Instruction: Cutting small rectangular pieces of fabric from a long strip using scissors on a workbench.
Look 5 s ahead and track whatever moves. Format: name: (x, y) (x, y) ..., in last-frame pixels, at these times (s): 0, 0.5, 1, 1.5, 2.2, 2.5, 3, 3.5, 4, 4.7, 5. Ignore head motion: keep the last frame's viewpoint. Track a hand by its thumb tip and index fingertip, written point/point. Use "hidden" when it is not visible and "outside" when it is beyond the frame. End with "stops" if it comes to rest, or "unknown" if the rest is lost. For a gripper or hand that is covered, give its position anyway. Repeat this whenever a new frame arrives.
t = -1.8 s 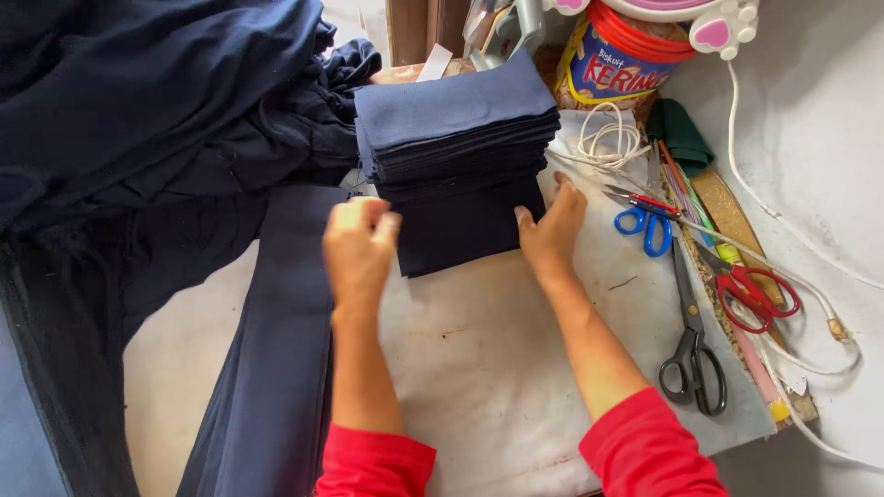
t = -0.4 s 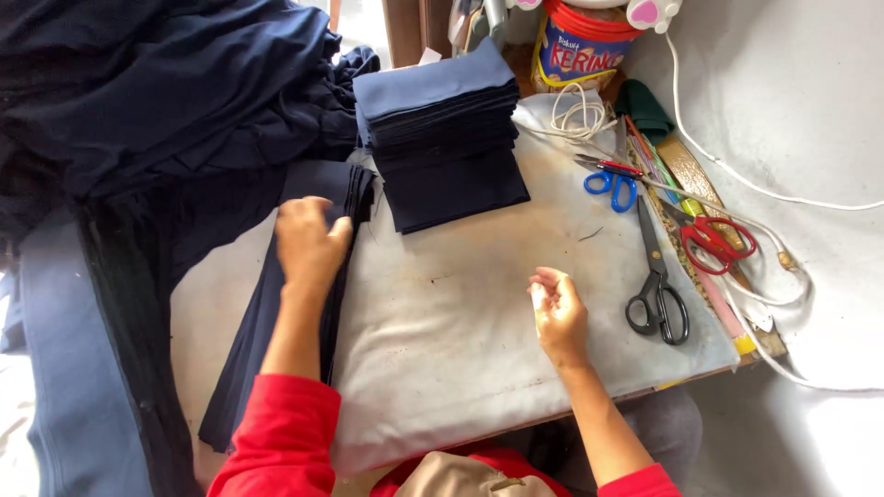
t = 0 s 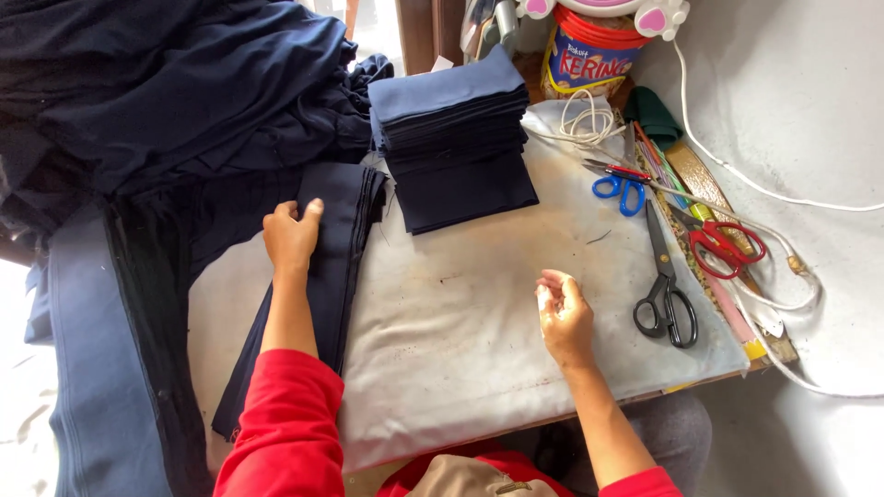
long navy fabric strip: (315, 283) (315, 309) (540, 359) (630, 230) (588, 217) (586, 217) (584, 196) (580, 203) stops
large black tailor scissors: (663, 265) (663, 265) (663, 265) (663, 265) (662, 271) (646, 301) (610, 393) (587, 381) (601, 369) (604, 379) (601, 384)
left hand: (323, 206)/(296, 207) (391, 232)/(391, 226) (503, 374)/(501, 355) (567, 162)/(612, 148) (566, 312)/(547, 303) (558, 309)/(570, 289) (571, 297)/(574, 275) (576, 301)/(576, 271) (580, 316)/(584, 282) stops
right hand: (543, 290)/(544, 276) (535, 293)/(534, 282) (645, 301)/(651, 321) (710, 333)/(703, 320) (647, 312)/(673, 304) (653, 345)/(643, 341) (594, 459)/(573, 449) (580, 441)/(556, 439) (587, 428)/(566, 425) (580, 434)/(574, 452) (573, 439)/(575, 459)

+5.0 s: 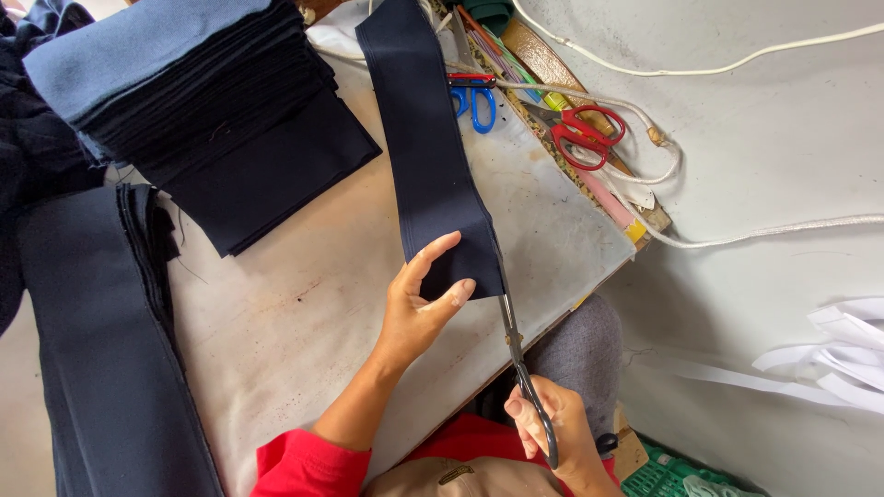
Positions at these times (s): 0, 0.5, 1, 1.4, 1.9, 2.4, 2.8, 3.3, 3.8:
long navy fabric strip: (424, 152) (428, 159) (434, 160) (433, 159) (435, 160) (434, 168) (434, 169) (438, 170) (431, 148)
large black tailor scissors: (514, 345) (521, 334) (514, 333) (510, 332) (510, 336) (506, 325) (501, 316) (500, 309) (496, 291)
left hand: (468, 284)/(459, 239) (476, 299)/(464, 241) (468, 297)/(454, 232) (470, 299)/(454, 234) (471, 299)/(456, 233) (470, 297)/(452, 229) (465, 293)/(444, 225) (452, 247)/(452, 224) (447, 216)/(453, 194)
right hand: (506, 402)/(513, 418) (524, 384)/(507, 394) (523, 392)/(502, 394) (510, 389)/(499, 394) (498, 383)/(502, 404) (509, 364)/(488, 377) (499, 353)/(489, 377) (488, 344)/(489, 368) (488, 347)/(495, 366)

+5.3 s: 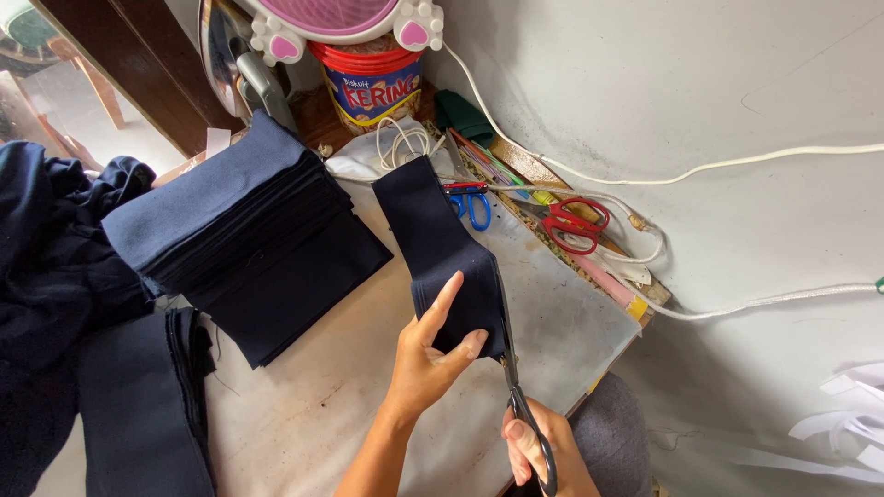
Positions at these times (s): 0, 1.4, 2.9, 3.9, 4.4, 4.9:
long navy fabric strip: (447, 262) (448, 268) (455, 288) (434, 275) stops
large black tailor scissors: (510, 370) (509, 366) (513, 375) (504, 309) stops
left hand: (479, 337)/(460, 278) (473, 335)/(451, 271) (467, 337)/(453, 282) (441, 330)/(429, 294) stops
right hand: (505, 419)/(505, 440) (501, 406)/(508, 437) (503, 411)/(509, 439) (520, 372)/(529, 349) (805, 382)/(813, 361) (798, 311)/(803, 293)

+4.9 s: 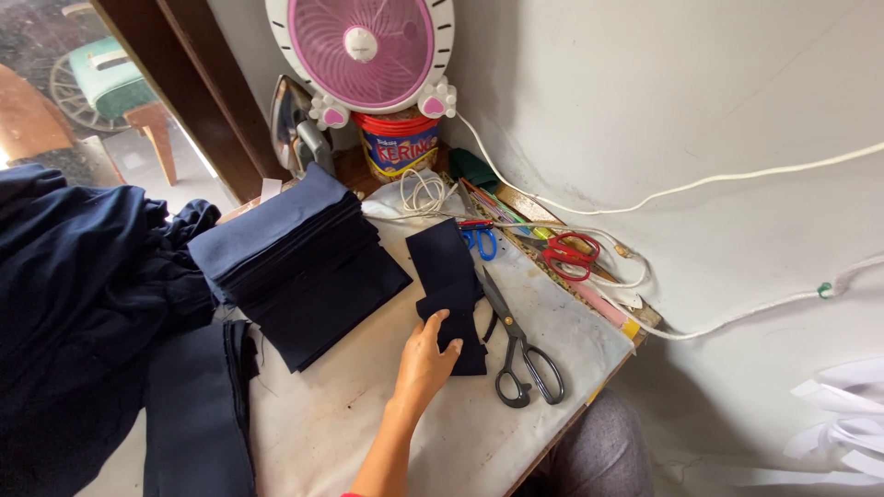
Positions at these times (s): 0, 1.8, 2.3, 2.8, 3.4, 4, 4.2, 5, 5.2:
long navy fabric strip: (447, 294) (447, 296) (448, 295) (444, 296) (458, 303) (455, 300) (462, 308) (475, 316) (475, 316)
large black tailor scissors: (512, 327) (512, 327) (512, 327) (512, 327) (529, 349) (532, 413) (527, 400) (522, 380) (521, 378)
left hand: (456, 342)/(445, 312) (454, 339)/(443, 310) (454, 339)/(444, 310) (452, 339)/(450, 310) (461, 329)/(465, 305) (463, 332)/(445, 286) (471, 337)/(452, 289) (482, 348)/(465, 295) (482, 348)/(465, 294)

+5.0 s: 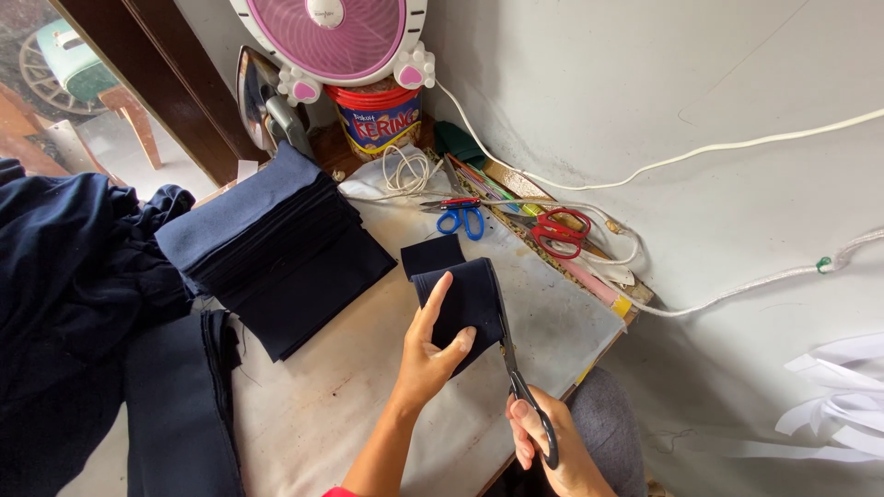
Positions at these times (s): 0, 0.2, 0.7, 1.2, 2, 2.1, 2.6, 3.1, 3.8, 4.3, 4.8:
long navy fabric strip: (460, 298) (459, 298) (452, 305) (461, 310) (464, 313) (465, 314) (466, 316) (470, 321) (478, 324) stops
left hand: (468, 332)/(449, 277) (467, 332)/(449, 276) (456, 317)/(449, 287) (464, 337)/(447, 274) (469, 342)/(452, 275) (470, 343)/(453, 274) (470, 344)/(453, 275) (469, 340)/(455, 279) (477, 349)/(463, 279) stops

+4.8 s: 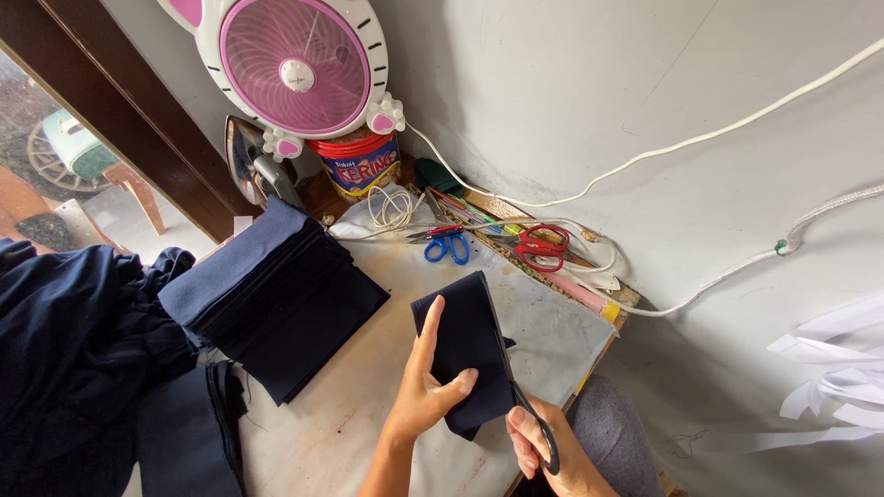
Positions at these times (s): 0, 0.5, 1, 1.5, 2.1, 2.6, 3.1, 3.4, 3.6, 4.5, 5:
long navy fabric strip: (466, 348) (465, 361) (457, 356) (458, 353) (456, 354) (469, 348) (463, 345) (468, 347) (467, 346) (415, 337) (335, 343)
large black tailor scissors: (511, 381) (511, 395) (503, 387) (504, 383) (506, 388) (512, 375) (509, 379) (507, 352) (506, 351) (518, 292) (513, 279)
thin navy fabric trimmings: (510, 342) (510, 342) (510, 342) (510, 342) (510, 342) (510, 342) (510, 342) (510, 342) (510, 342) (510, 342) (446, 332)
left hand: (467, 373)/(441, 301) (448, 353)/(441, 311) (441, 370)/(431, 303) (444, 372)/(434, 303) (447, 370)/(434, 303) (463, 380)/(458, 312) (461, 376)/(445, 305) (464, 384)/(452, 308) (465, 383)/(452, 309) (416, 353)/(373, 297) (321, 359)/(244, 324)
right hand: (509, 407)/(514, 435) (501, 413)/(509, 437) (514, 416)/(507, 440) (513, 419)/(510, 441) (499, 421)/(518, 441) (512, 406)/(509, 428) (499, 405)/(513, 429) (507, 387)/(502, 411) (507, 382)/(505, 410) (520, 332)/(527, 335) (466, 338)/(459, 319)

